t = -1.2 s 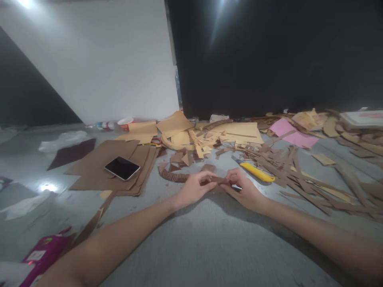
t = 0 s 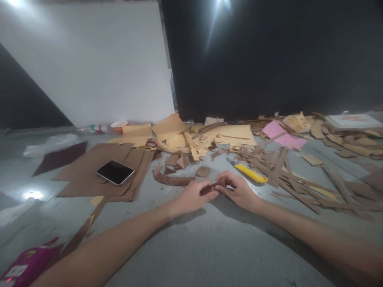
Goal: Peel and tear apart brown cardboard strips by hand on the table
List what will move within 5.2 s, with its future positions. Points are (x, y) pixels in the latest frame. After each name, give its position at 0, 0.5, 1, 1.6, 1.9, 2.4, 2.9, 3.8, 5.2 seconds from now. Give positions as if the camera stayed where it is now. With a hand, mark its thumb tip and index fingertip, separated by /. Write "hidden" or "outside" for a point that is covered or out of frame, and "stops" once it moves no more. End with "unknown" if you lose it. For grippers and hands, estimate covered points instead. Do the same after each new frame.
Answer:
left hand: (217, 191)/(213, 196) (215, 189)/(212, 198) (214, 187)/(211, 199) (213, 187)/(210, 200) (213, 188)/(210, 200) (214, 186)/(211, 199) (211, 187)/(214, 189) (208, 199)/(220, 191) (204, 197)/(218, 191)
right hand: (215, 185)/(216, 182) (215, 185)/(215, 184) (216, 184)/(220, 193) (216, 184)/(221, 193) (214, 189)/(220, 195) (216, 184)/(221, 196) (216, 181)/(221, 187) (222, 182)/(219, 185) (226, 185)/(215, 187)

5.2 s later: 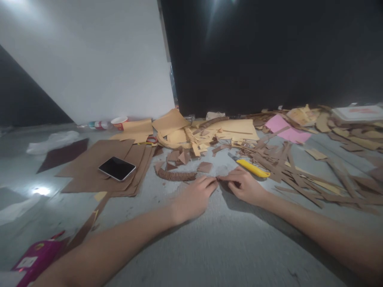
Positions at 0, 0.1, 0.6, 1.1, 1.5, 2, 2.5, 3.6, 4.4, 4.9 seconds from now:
right hand: (228, 180)/(217, 182) (228, 180)/(217, 182) (228, 181)/(217, 185) (227, 182)/(219, 186) (227, 182)/(219, 186) (228, 181)/(220, 185) (222, 185)/(217, 184) (221, 179)/(227, 184) (223, 177)/(224, 182) (223, 181)/(234, 194)

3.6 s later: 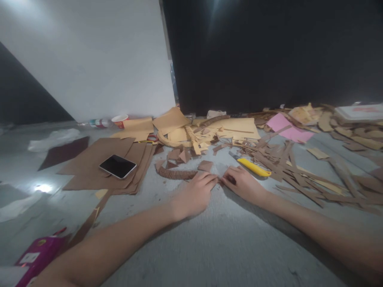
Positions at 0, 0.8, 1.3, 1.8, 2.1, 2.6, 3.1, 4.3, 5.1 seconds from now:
right hand: (222, 178)/(227, 183) (224, 176)/(224, 181) (224, 180)/(234, 192) (225, 179)/(234, 191) (227, 177)/(234, 190) (225, 179)/(233, 191) (224, 179)/(232, 190) (225, 174)/(224, 180) (225, 171)/(224, 176)

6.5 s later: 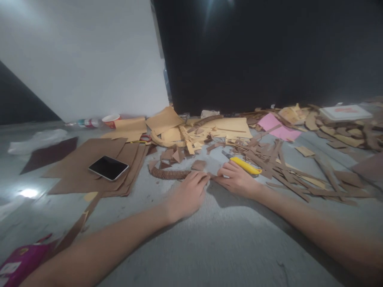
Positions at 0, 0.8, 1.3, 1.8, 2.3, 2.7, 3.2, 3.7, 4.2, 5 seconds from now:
left hand: (204, 188)/(212, 178) (203, 191)/(213, 184) (203, 190)/(214, 183) (203, 191)/(212, 184) (203, 191)/(213, 180) (206, 191)/(215, 183) stops
right hand: (217, 179)/(213, 183) (212, 174)/(218, 179) (213, 174)/(217, 178) (216, 178)/(215, 183) (218, 184)/(226, 192) (217, 182)/(226, 192) (216, 170)/(216, 174) (215, 171)/(218, 178) (213, 174)/(216, 177) (214, 176)/(216, 177)

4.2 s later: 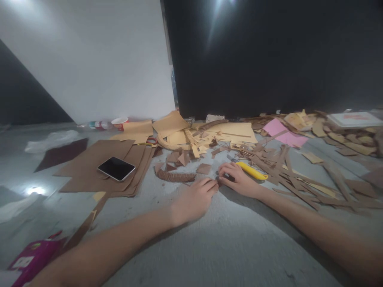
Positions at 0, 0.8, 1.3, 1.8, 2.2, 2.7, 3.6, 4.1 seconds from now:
left hand: (212, 196)/(220, 190) (211, 195)/(221, 188) (210, 196)/(222, 188) (210, 195)/(220, 188) (210, 195)/(222, 189) (207, 189)/(219, 183) (216, 184)/(213, 189) (215, 182)/(211, 190)
right hand: (219, 177)/(222, 180) (219, 180)/(221, 181) (219, 180)/(224, 184) (222, 184)/(224, 189) (224, 186)/(225, 190) (222, 186)/(223, 188) (217, 181)/(220, 186) (215, 184)/(219, 189)

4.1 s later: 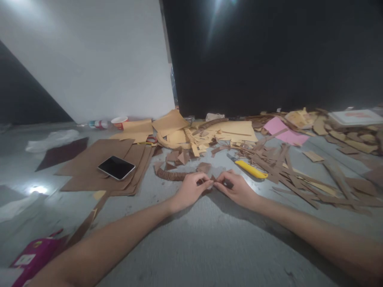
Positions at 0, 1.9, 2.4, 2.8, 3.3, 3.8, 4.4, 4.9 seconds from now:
small brown cardboard strip: (213, 183) (211, 182) (211, 180) (208, 177) (205, 172) (205, 176) (202, 173) (204, 172)
left hand: (215, 181)/(211, 188) (213, 182)/(210, 187) (213, 182)/(210, 187) (211, 179)/(208, 184) (205, 173)/(203, 179) (206, 175)/(204, 180) (202, 172)/(201, 172) (203, 170)/(200, 174)

